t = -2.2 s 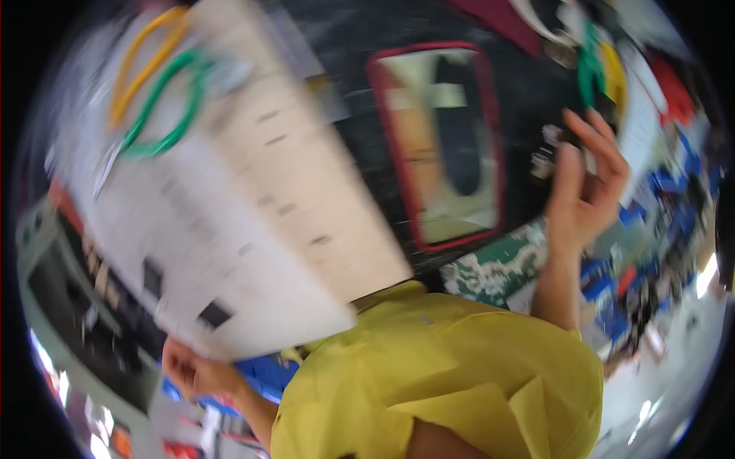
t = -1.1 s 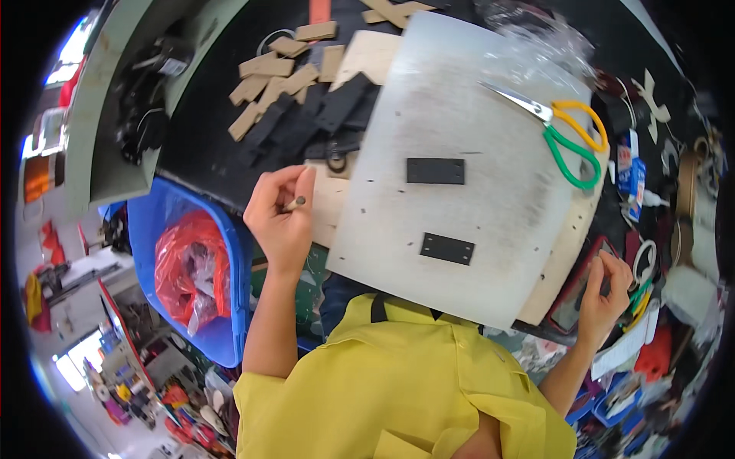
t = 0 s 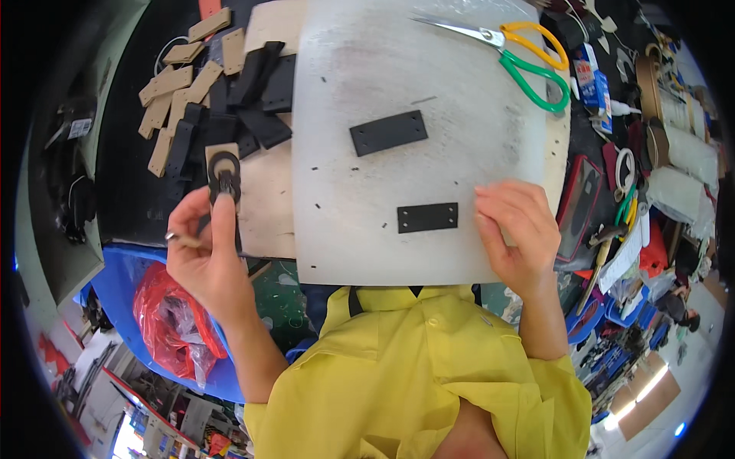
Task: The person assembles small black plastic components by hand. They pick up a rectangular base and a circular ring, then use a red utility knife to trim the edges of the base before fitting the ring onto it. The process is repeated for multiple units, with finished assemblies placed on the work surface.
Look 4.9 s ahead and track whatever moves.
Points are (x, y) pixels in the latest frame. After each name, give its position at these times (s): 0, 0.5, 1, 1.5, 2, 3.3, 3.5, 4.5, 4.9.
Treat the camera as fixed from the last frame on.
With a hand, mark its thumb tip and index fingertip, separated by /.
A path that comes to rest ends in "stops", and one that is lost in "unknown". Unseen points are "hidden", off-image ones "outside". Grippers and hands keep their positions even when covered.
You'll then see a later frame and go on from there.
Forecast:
green and yellow scissors: (513, 52) (513, 52) (513, 52) (513, 52) (513, 52) (528, 62) (563, 92) stops
small wooden-handled awl: (186, 240) (398, 226) (354, 158) (181, 139) (486, 183) (561, 180) stops
tan tab with black buckle: (224, 172) (479, 165) (483, 161) (491, 141) (525, 120) stops
black rectangular tab with holes: (427, 217) (424, 214) (558, 148) (564, 147) (569, 145) stops
left hand: (228, 197)/(217, 188) (381, 222)/(390, 203) (366, 155)/(365, 140) (211, 125)/(186, 115) (427, 195)/(440, 162) outside outside (421, 55)/(426, 31) (357, 145)/(364, 129)
right hand: (479, 215)/(485, 201) (503, 161)/(501, 148) (569, 153)/(568, 146) (495, 171)/(504, 133) (513, 186)/(518, 179) (553, 47)/(564, 33) outside outside outside

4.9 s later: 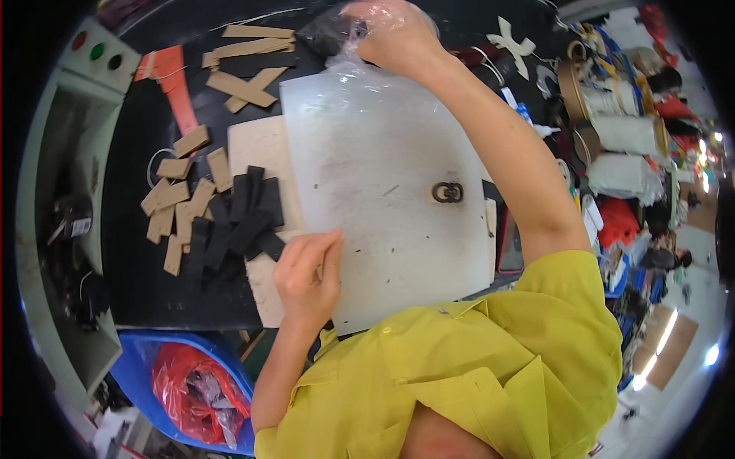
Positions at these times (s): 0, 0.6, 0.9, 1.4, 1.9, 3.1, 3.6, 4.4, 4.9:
tan tab with black buckle: (447, 193) (443, 243) (436, 257) (213, 157) (224, 150) stops
clear plastic bag of buckles: (362, 34) (370, 110) stops
bunch of black ring buckles: hidden (392, 176) (416, 167) stops
black double-ring buckle: hidden hidden hidden (416, 210) (381, 246) (382, 286) (359, 268) (373, 244) (400, 240)
black rectangular tab with holes: hidden hidden hidden hidden hidden hidden hidden (244, 241) (352, 268)
left hand: (336, 244)/(339, 234) (426, 272)/(442, 253) (423, 277)/(442, 258) (223, 157)/(209, 138) (370, 251)/(366, 230) (379, 283)/(379, 266) (355, 271)/(342, 252) (245, 245)/(229, 237) (338, 273)/(331, 264)
right hand: (355, 47)/(348, 17) (406, 192)/(386, 167) (422, 201)/(415, 173) (427, 223)/(430, 208) (415, 258)/(407, 250) (396, 266)/(395, 254) (383, 272)/(389, 257) (385, 256)/(382, 246) (407, 251)/(400, 236)

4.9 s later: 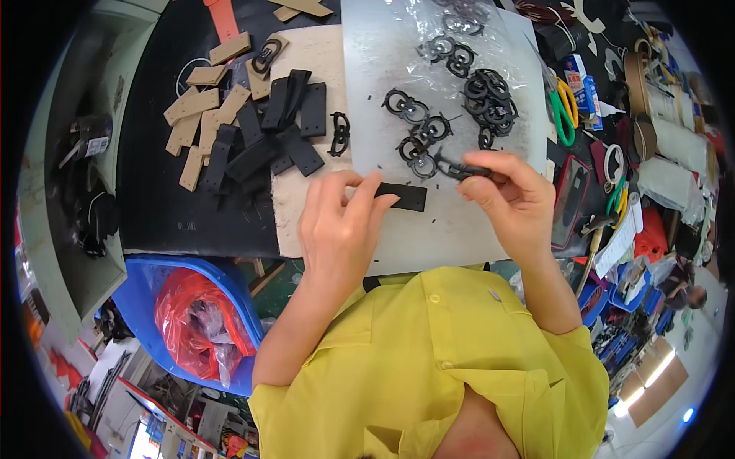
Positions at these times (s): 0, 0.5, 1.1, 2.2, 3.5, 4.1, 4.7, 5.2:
black double-ring buckle: (462, 170) (402, 231) (408, 231) (423, 233) (434, 201) (445, 195) hidden hidden
black rectangular tab with holes: (397, 196) (398, 197) (410, 204) (425, 224) (427, 217) (431, 214) (427, 233) (418, 231)
black rectangular tab with holes: hidden (413, 174) (393, 170) stops
left hand: (380, 199)/(374, 186) (371, 196)/(374, 174) (373, 201)/(382, 186) (410, 235)/(413, 209) (404, 224)/(405, 195) (424, 225)/(421, 190) (426, 230)/(421, 201) (423, 222)/(423, 202)
right hand: (467, 184)/(463, 165) (425, 239)/(421, 230) (427, 238)/(425, 224) (434, 226)/(446, 200) (454, 207)/(455, 197) (461, 202)/(463, 198) (453, 206)/(455, 206) (455, 214)/(442, 221)

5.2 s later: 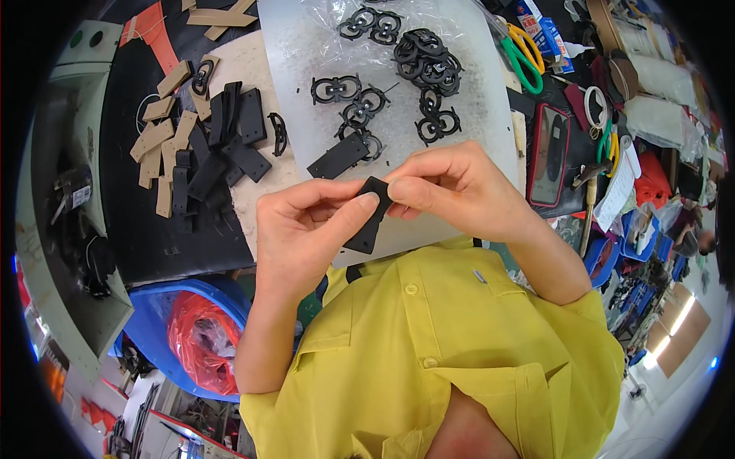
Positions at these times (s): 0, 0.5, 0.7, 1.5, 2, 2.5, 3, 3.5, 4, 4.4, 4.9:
black rectangular tab with holes: (367, 215) (370, 221) (381, 218) (374, 205) (313, 196) (353, 221) (376, 181) (368, 186) (368, 186) (368, 186) (375, 182)
red thread snips: hidden hidden hidden hidden hidden hidden hidden hidden hidden (239, 34) (474, 181)
left hand: (366, 204)/(365, 184) (367, 208)/(365, 192) (375, 206)/(371, 193) (374, 200)/(356, 168) (333, 194)/(328, 176) (328, 196)/(318, 180) unknown
right hand: (394, 189)/(387, 200) (394, 198)/(387, 204) (393, 191)/(390, 196) (375, 184)/(372, 170) (554, 102)/(553, 98) (386, 175)/(380, 160) (413, 158)/(412, 148) (413, 153)/(411, 146) (411, 157)/(409, 148) (382, 96)/(363, 32) (436, 163)/(432, 156)

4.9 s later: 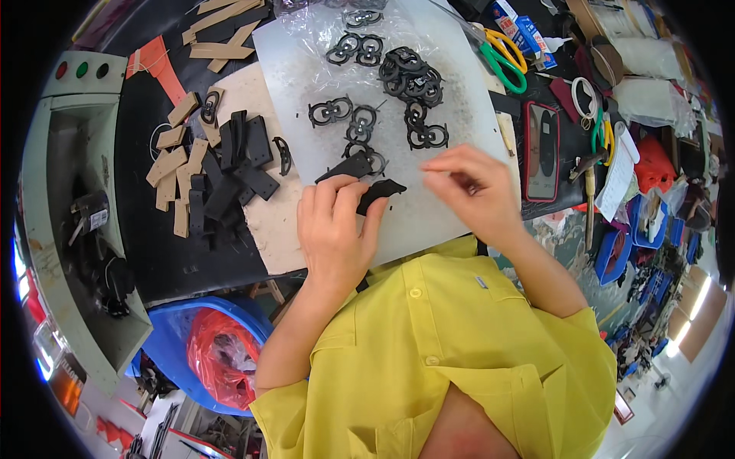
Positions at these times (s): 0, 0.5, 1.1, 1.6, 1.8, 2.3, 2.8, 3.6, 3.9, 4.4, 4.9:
black double-ring buckle: hidden (384, 193) hidden hidden hidden hidden hidden hidden (388, 164) (373, 178) (398, 220)
black rectangular tab with holes: (379, 194) (374, 216) (379, 209) (385, 225) (370, 220) (370, 241) (360, 198) (383, 177) (397, 185) (366, 181) (395, 214)
red thread snips: (469, 184) (453, 197) (453, 188) (444, 192) (451, 157) (429, 211) (430, 167) (429, 210) (414, 206) (478, 180) (444, 184)
left hand: (373, 202)/(364, 182) (386, 226)/(368, 186) (384, 213)/(377, 185) (382, 213)/(382, 201) (367, 209)/(366, 201) (373, 227)/(371, 220) (343, 198)/(340, 188) (362, 207)/(359, 182) (369, 216)/(364, 185) (346, 219)/(347, 195) (369, 215)/(371, 210)
right hand: (433, 171)/(429, 165) (404, 192)/(403, 188) (406, 189)/(406, 190) (415, 186)/(410, 171) (440, 172)/(425, 124) (436, 212)/(411, 205) (391, 214)/(396, 179) (419, 211)/(408, 179) (414, 217)/(415, 200) (431, 195)/(431, 198) (410, 208)/(400, 178)

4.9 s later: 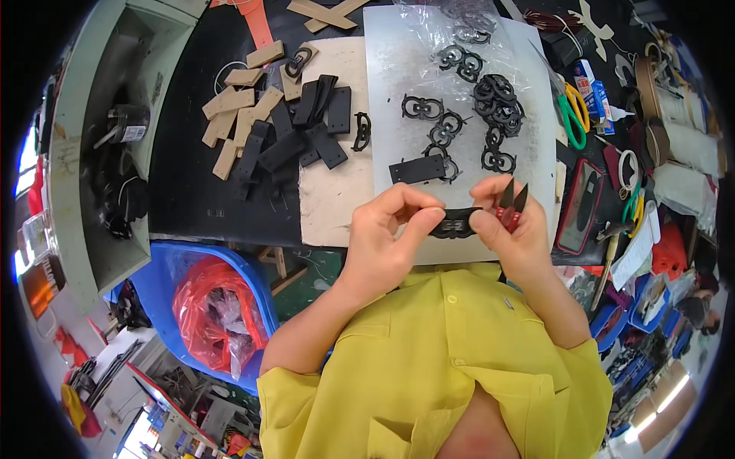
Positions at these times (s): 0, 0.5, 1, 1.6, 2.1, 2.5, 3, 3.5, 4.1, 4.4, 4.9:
phone in red case: (580, 207) (580, 207) (580, 207) (580, 207) (580, 207) (580, 207) (580, 207) (580, 189) (652, 224) hidden hidden
black double-ring buckle: (455, 227) (205, 196) stops
black rectangular tab with holes: (455, 220) (205, 196) stops
red thread snips: (510, 207) (443, 196) (448, 203) (456, 213) (470, 214) (490, 183) (452, 242) hidden hidden hidden hidden
black double-ring buckle: (362, 131) (362, 131) (359, 137) (395, 187) (415, 197) (412, 190) (417, 194) (400, 190) (405, 190) (459, 198) (466, 213)
left hand: (434, 214)/(436, 210) (193, 199)/(195, 197) (260, 181)/(251, 173) (380, 181)/(381, 173) (415, 205)/(421, 181) (411, 189)/(400, 167) (407, 195)/(402, 175) (400, 188)/(396, 171) (404, 184)/(399, 166) (452, 200)/(450, 181) (210, 189)/(197, 186)
right hand: (472, 219)/(471, 190) (446, 190)/(430, 171) (369, 128)/(361, 116) (418, 199)/(420, 174) (442, 192)/(438, 174) (440, 195)/(442, 175) (445, 222)/(454, 204) (555, 209)/(600, 200) (636, 228)/(656, 232) (606, 210)/(624, 195) (466, 213)/(472, 204)

